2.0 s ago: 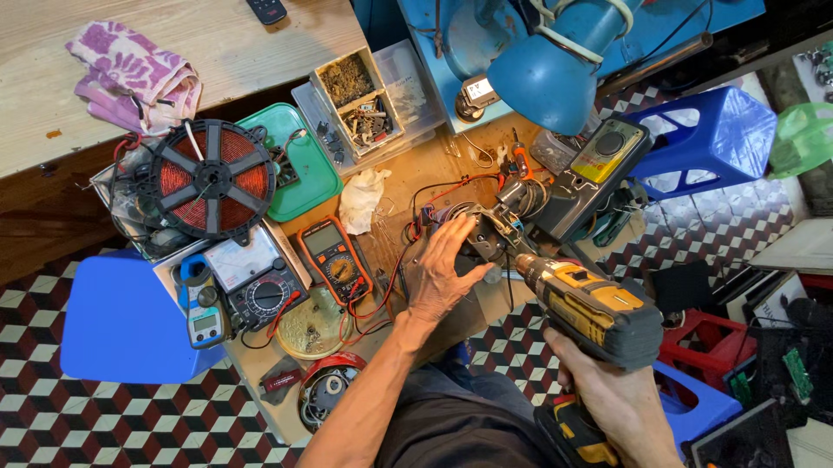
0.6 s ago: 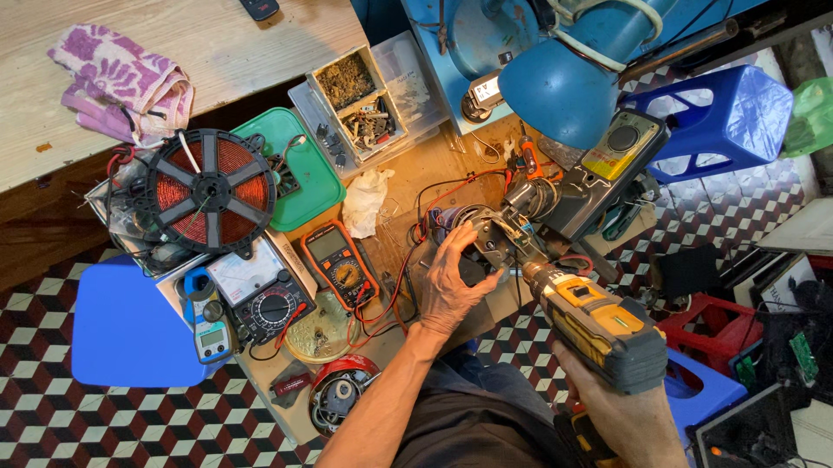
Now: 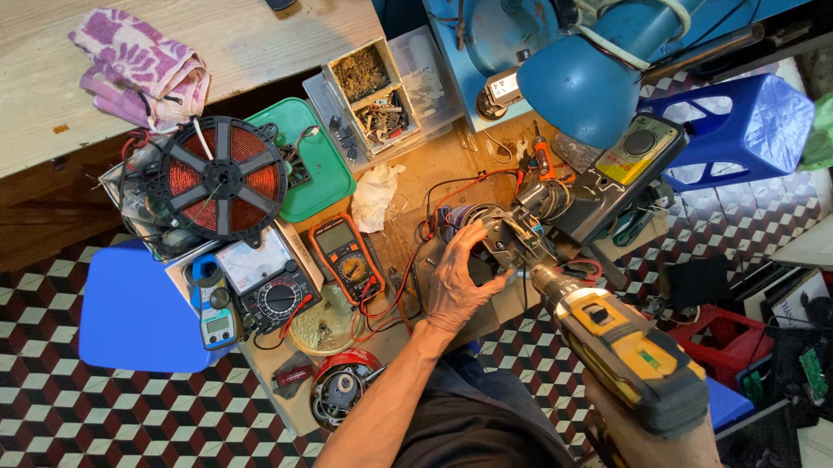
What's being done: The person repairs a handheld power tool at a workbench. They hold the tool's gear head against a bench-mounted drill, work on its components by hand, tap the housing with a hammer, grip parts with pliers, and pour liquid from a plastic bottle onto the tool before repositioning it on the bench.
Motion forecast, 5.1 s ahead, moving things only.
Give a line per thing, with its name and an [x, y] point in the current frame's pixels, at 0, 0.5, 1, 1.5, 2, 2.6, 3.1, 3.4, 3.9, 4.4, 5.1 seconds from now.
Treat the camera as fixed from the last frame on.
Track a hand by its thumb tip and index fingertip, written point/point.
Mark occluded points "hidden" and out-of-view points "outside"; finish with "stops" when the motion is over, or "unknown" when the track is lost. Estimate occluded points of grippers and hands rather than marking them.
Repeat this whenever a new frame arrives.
yellow and black cordless drill: [627, 354] [600, 324] [597, 322] [586, 315] [592, 310] [590, 311] [577, 291] [579, 281] [580, 266] [538, 219] [476, 326]
fan motor assembly with attached control column: [502, 243] [498, 238] [494, 240] [492, 239] [491, 235] [493, 237] [492, 237] [489, 235] [488, 237] [480, 225] [483, 209]
left hand: [508, 277]/[485, 232] [506, 275]/[476, 223] [507, 274]/[479, 234] [506, 274]/[478, 234] [505, 272]/[477, 232] [506, 272]/[489, 222] [506, 272]/[485, 223] [506, 270]/[482, 224] [505, 270]/[481, 224] [484, 276]/[437, 236] [298, 324]/[294, 319]
right hand: [573, 363]/[584, 339] [563, 356]/[576, 330] [562, 357]/[569, 334] [555, 347]/[567, 331] [560, 345]/[569, 323] [561, 346]/[568, 326] [568, 323]/[566, 267] [564, 315]/[569, 267] [562, 300]/[554, 247] [552, 288]/[538, 256] [478, 351]/[469, 331]

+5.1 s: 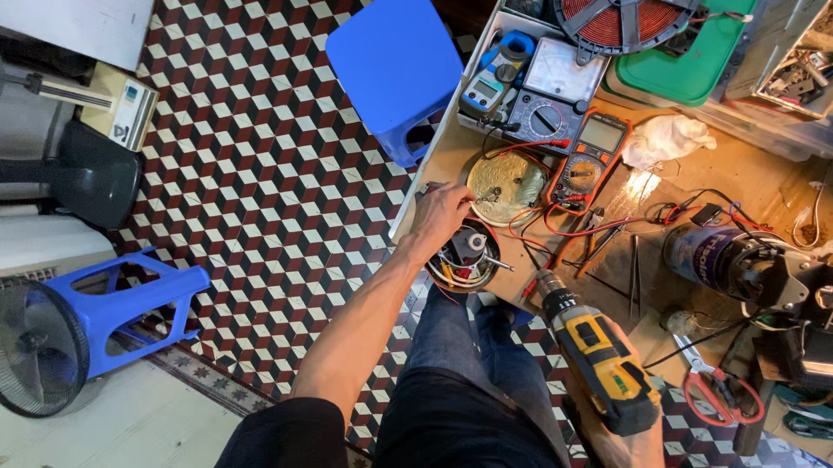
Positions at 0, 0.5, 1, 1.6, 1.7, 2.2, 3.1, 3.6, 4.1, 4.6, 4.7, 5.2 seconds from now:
yellow and black cordless drill: [599, 364] [561, 360] [567, 375] [579, 382] [586, 387] [644, 399] [632, 405] [654, 434] [675, 448] [667, 456] [688, 463] outside
small screw: hidden hidden hidden [500, 203] [515, 211] [531, 242] [541, 272] [578, 265] [609, 281] [607, 277] [614, 272] [647, 290]
left hand: [471, 202]/[472, 195] [495, 211]/[491, 204] [502, 208]/[495, 203] [505, 206]/[502, 196] [514, 209]/[514, 200] [517, 234]/[526, 235] [541, 258]/[540, 268] [555, 244]/[581, 266] [600, 270]/[610, 277] [600, 271]/[614, 280] [604, 271]/[621, 279] [623, 280]/[638, 286]
right hand: [579, 384]/[583, 361] [533, 382]/[547, 362] [538, 392]/[550, 378] [585, 399]/[577, 376] [585, 402]/[579, 380] [581, 406]/[588, 379] [585, 404]/[577, 377] [611, 423]/[605, 389] [623, 437]/[632, 404] [611, 440]/[644, 415] [622, 442]/[643, 413] [663, 458]/[667, 424]

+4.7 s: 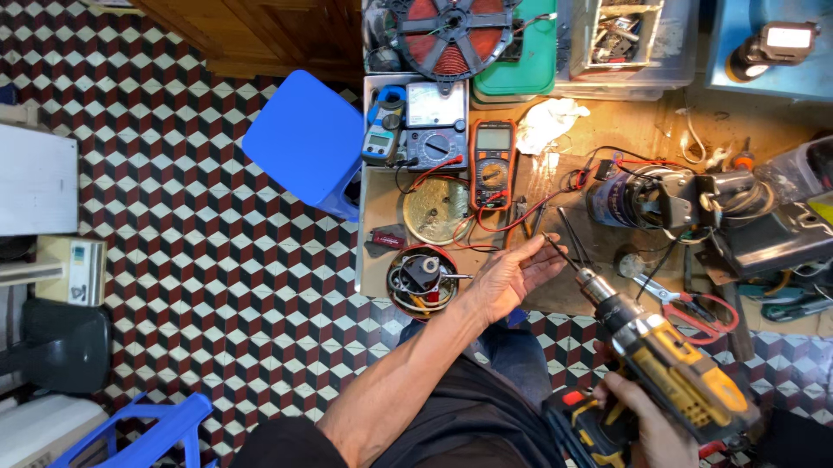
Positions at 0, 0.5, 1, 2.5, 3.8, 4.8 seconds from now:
yellow and black cordless drill: [674, 374] [698, 372] [731, 405] [823, 237] [809, 258] [787, 249]
fan motor assembly with attached control column: [674, 200] [674, 200] [674, 200] [668, 206] [670, 212] [669, 217]
small screw: [545, 237] [574, 241] [652, 219] hidden hidden hidden
left hand: [535, 239]/[553, 240] [552, 240]/[568, 240] [637, 215]/[642, 213] [649, 223]/[663, 180] [683, 244]/[666, 189] [680, 244]/[666, 189]
right hand: [616, 380]/[624, 348] [646, 377]/[641, 347] [673, 402]/[691, 371] [762, 272]/[779, 226] [750, 281]/[762, 249] [768, 286]/[773, 195]

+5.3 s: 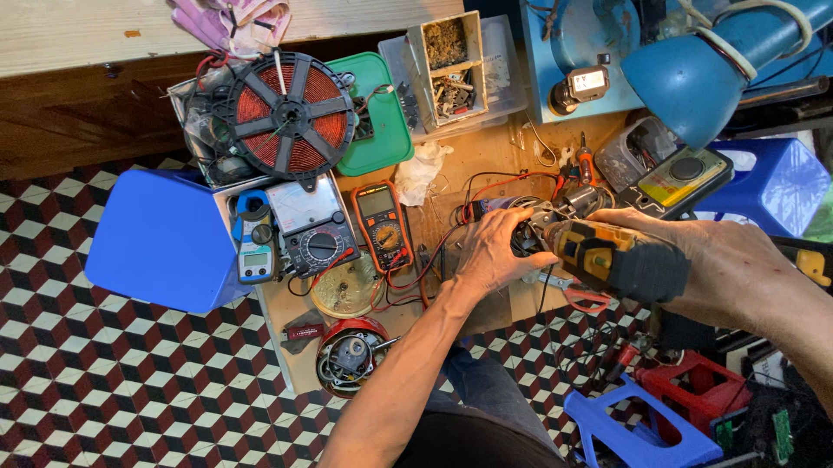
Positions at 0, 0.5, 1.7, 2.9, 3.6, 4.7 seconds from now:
yellow and black cordless drill: [614, 259] [588, 250] [646, 238] [622, 250] [693, 278] [635, 319]
left hand: [551, 261]/[527, 210] [544, 255]/[526, 204] [550, 255]/[523, 202] [554, 255]/[526, 201] [552, 257]/[539, 198] [552, 252]/[543, 204]
right hand: [629, 301]/[593, 219] [617, 260]/[578, 200] [655, 280]/[662, 253] [634, 290]/[606, 209] [669, 320]/[669, 263] [644, 349]/[643, 276]

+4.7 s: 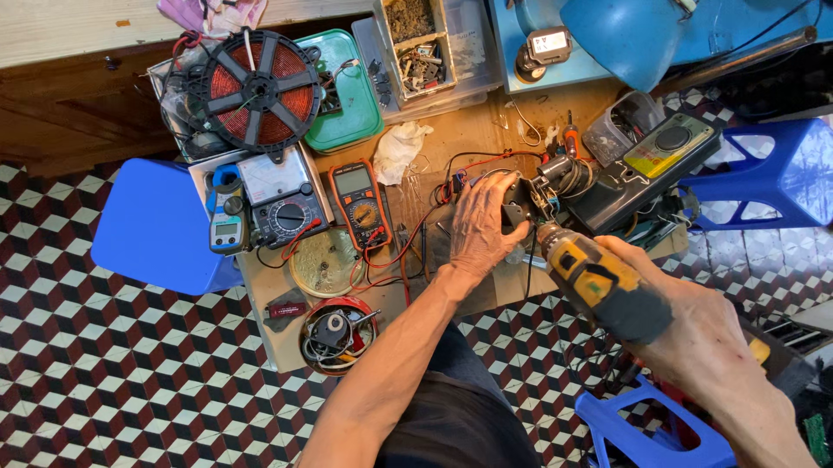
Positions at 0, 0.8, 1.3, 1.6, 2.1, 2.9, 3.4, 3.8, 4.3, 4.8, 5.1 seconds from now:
yellow and black cordless drill: [601, 283] [573, 288] [766, 323] [740, 282] [661, 230] [634, 214] stops
fan motor assembly with attached control column: [519, 204] [519, 203] [513, 201] [497, 202] [499, 197] [497, 189] [499, 184] [500, 181] [508, 176] stops
left hand: [527, 224]/[512, 173] [523, 226]/[512, 176] [512, 223]/[501, 177] [496, 223]/[484, 180] [497, 218]/[483, 176] [441, 238]/[424, 223] [465, 226]/[458, 214] [475, 214]/[459, 199] [468, 202]/[443, 182] [445, 180]/[457, 186] [445, 169]/[490, 161]
right hand: [613, 316]/[610, 239] [629, 318]/[586, 231] [721, 325]/[729, 317] [704, 282]/[695, 278] [628, 222]/[619, 224] [566, 232]/[580, 200] [489, 200]/[524, 162] [492, 190]/[522, 162] [500, 186]/[531, 161] [506, 180]/[537, 152] [509, 187]/[540, 156]

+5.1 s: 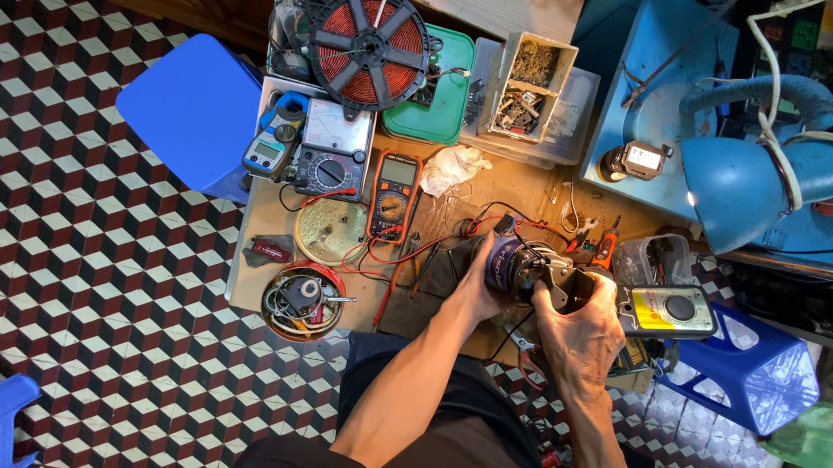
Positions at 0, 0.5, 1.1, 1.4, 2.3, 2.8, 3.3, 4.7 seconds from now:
fan motor assembly with attached control column: [547, 276] [544, 278] [575, 282] [560, 287] [509, 307] [489, 301] [486, 294] [483, 273]
left hand: [488, 228]/[531, 245] [482, 227]/[524, 247] [461, 263]/[466, 282] [512, 267]/[519, 296] [522, 283]/[519, 298] [515, 283]/[511, 293] [508, 329]/[486, 283] [499, 297]/[482, 254]
right hand: [542, 286]/[584, 275] [549, 289]/[592, 281] [579, 292]/[623, 290] [554, 297]/[598, 297] [576, 336]/[583, 323] [544, 311]/[556, 286] [542, 330]/[548, 295] [556, 286]/[563, 268]

